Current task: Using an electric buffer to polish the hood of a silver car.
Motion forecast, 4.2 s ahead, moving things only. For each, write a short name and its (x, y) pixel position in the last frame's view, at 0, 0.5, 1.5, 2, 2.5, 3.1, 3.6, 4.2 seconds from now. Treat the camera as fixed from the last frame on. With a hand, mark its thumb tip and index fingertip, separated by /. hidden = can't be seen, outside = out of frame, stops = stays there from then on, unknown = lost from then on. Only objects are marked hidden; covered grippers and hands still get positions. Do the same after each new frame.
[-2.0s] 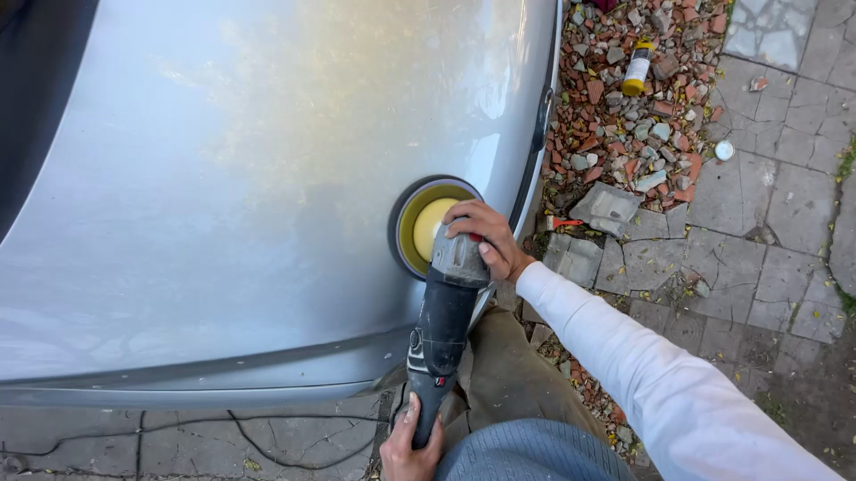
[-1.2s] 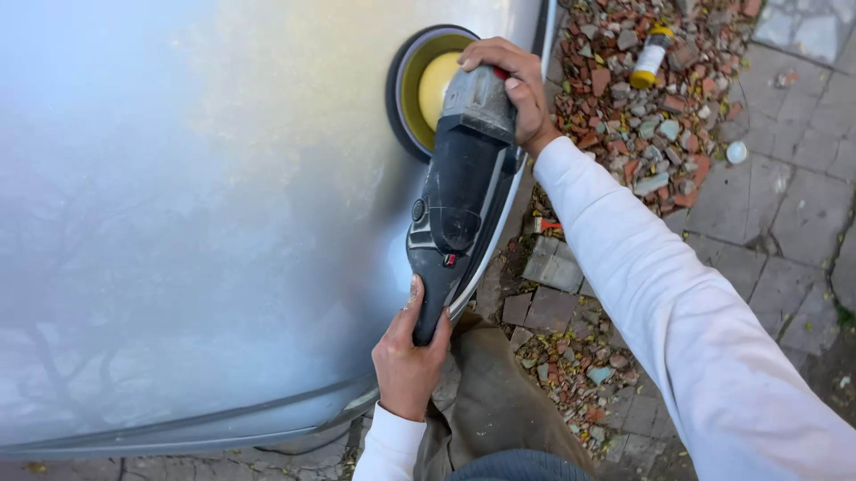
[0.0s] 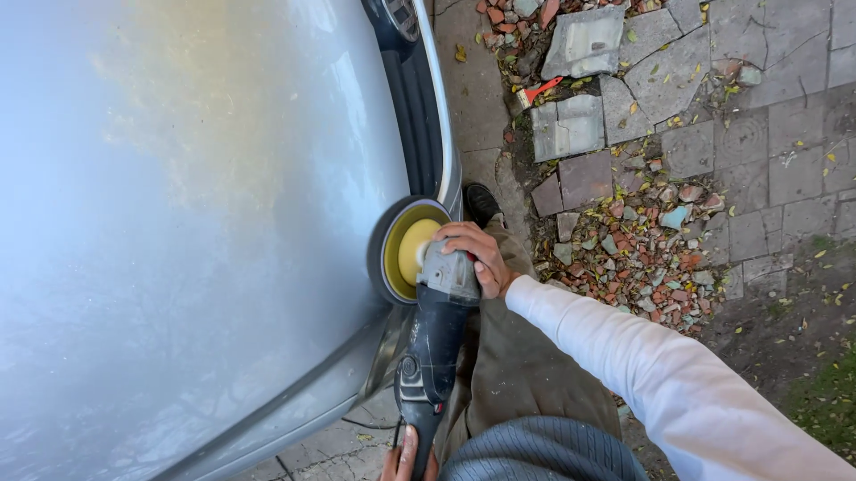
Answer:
electric buffer with yellow pad: (439, 310) (403, 207) (406, 289) (430, 274) (424, 152) (433, 143) (469, 241) (494, 229)
left hand: (428, 452)/(412, 429) (409, 365)/(381, 336) (401, 427)/(376, 409) (425, 404)/(409, 397) (452, 307)/(419, 284) (464, 303)/(431, 280) (466, 374)/(450, 363) (508, 386)/(481, 361)
right hand: (473, 267)/(444, 254) (428, 149)/(393, 143) (442, 228)/(412, 222) (457, 199)/(427, 197) (444, 78)/(406, 79) (454, 64)/(414, 71) (504, 170)/(470, 169) (537, 165)/(488, 156)

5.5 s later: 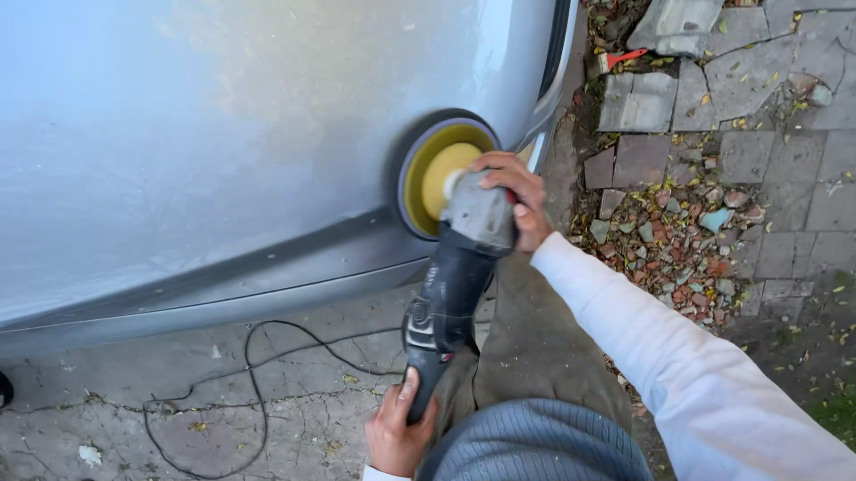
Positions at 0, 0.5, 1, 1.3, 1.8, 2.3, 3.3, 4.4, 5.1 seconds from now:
electric buffer with yellow pad: (464, 257) (293, 333) (462, 252) (509, 218) (431, 212) (322, 244) (138, 349) (211, 357) (326, 339)
left hand: (428, 408)/(413, 376) (346, 430)/(314, 420) (437, 396)/(413, 373) (464, 388)/(455, 342) (405, 378)/(381, 338) (350, 396)/(317, 364) (301, 418)/(259, 416) (322, 413)/(266, 400) (401, 414)/(340, 393)
right hand: (512, 212)/(476, 192) (279, 310)/(223, 291) (509, 189)/(467, 173) (563, 167)/(530, 149) (472, 153)/(434, 125) (293, 197)/(266, 165) outside (83, 361)/(87, 350) (253, 323)/(257, 313)

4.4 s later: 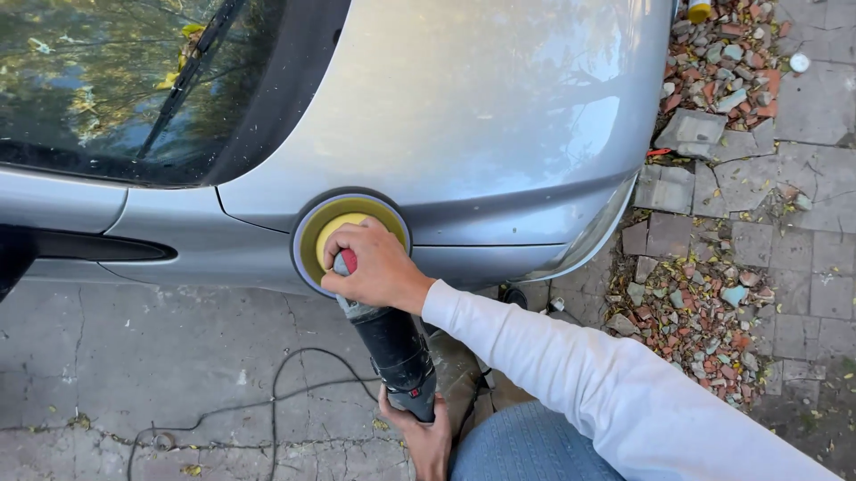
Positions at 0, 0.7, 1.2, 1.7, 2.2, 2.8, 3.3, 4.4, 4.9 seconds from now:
electric buffer with yellow pad: (380, 315) (478, 315) (540, 307) (495, 323) (401, 342) (367, 363) (442, 341) (512, 314) (381, 349)
left hand: (438, 399)/(383, 382) (512, 408)/(453, 383) (544, 412)/(492, 373) (517, 423)/(460, 395) (452, 432)/(389, 418) (433, 446)/(368, 436) (483, 441)/(423, 415) (503, 424)/(456, 378) (406, 456)/(350, 423)
right hand: (329, 280)/(335, 271) (461, 275)/(465, 268) (546, 257)/(547, 256) (491, 275)/(493, 272) (376, 307)/(376, 301) (325, 334)/(329, 326) (417, 299)/(422, 298) (523, 267)/(523, 267) (369, 305)/(370, 302)

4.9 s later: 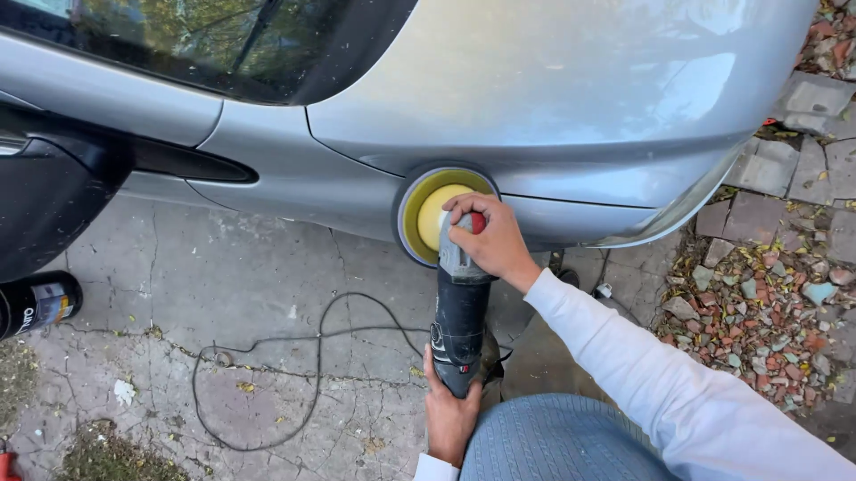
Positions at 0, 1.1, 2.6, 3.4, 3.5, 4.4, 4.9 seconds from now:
electric buffer with yellow pad: (460, 283) (450, 284) (573, 262) (379, 291) (360, 298) (479, 310) (583, 270)
left hand: (474, 388)/(423, 350) (458, 374)/(406, 344) (555, 364)/(508, 319) (420, 381)/(365, 356) (407, 381)/(350, 361) (472, 403)/(427, 362) (527, 363)/(500, 311)
right hand: (457, 235)/(458, 233) (449, 240)/(450, 237) (595, 203)/(593, 202) (346, 252)/(347, 250) (320, 262)/(321, 258) (492, 265)/(494, 263) (627, 230)/(630, 223)

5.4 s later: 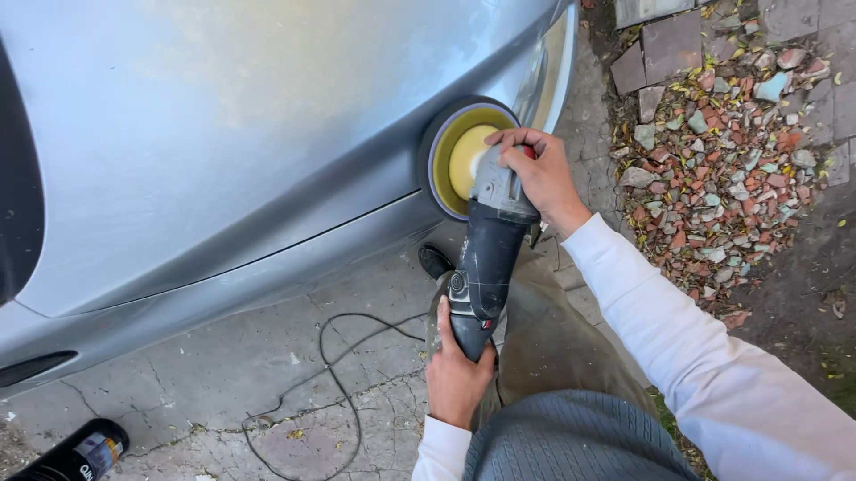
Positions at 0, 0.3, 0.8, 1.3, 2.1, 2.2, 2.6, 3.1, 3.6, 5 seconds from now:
electric buffer with yellow pad: (492, 227) (432, 265) (330, 347) (234, 400) (350, 299) (350, 288) (372, 213) (397, 157) (402, 172) (569, 194)
left hand: (486, 349)/(436, 301) (447, 380)/(392, 334) (387, 428)/(332, 402) (324, 451)/(258, 446) (347, 412)/(291, 381) (335, 396)/(283, 370) (316, 324)/(285, 283) (308, 293)/(298, 217) (330, 310)/(313, 245) (582, 306)/(524, 272)
right hand: (504, 161)/(505, 163) (423, 202)/(421, 204) (282, 319)/(281, 318) (149, 404)/(147, 403) (365, 253)/(365, 246) (382, 230)/(375, 217) (425, 160)/(409, 135) (452, 111)/(430, 93) (448, 107)/(430, 91) (579, 131)/(572, 116)

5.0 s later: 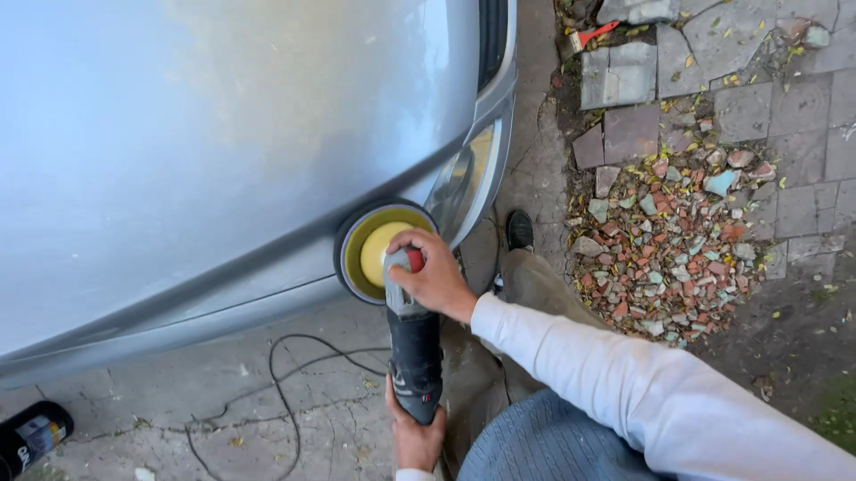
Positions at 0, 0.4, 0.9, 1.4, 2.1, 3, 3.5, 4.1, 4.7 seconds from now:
electric buffer with yellow pad: (411, 315) (437, 313) (360, 353) (393, 310) (439, 217) (356, 280) (289, 340) (415, 206) (432, 160)
left hand: (434, 414)/(383, 378) (450, 411)/(403, 376) (403, 431)/(349, 405) (429, 396)/(376, 367) (438, 328)/(392, 287) (393, 383)/(333, 356) (374, 404)/(309, 403) (439, 323)/(380, 292) (458, 285)/(396, 251)
right hand: (395, 274)/(391, 258) (436, 267)/(430, 252) (330, 319)/(324, 303) (365, 272)/(363, 257) (451, 159)/(443, 150) (335, 226)/(326, 212) (226, 300)/(224, 280) (407, 145)/(396, 133) (425, 91)/(414, 86)

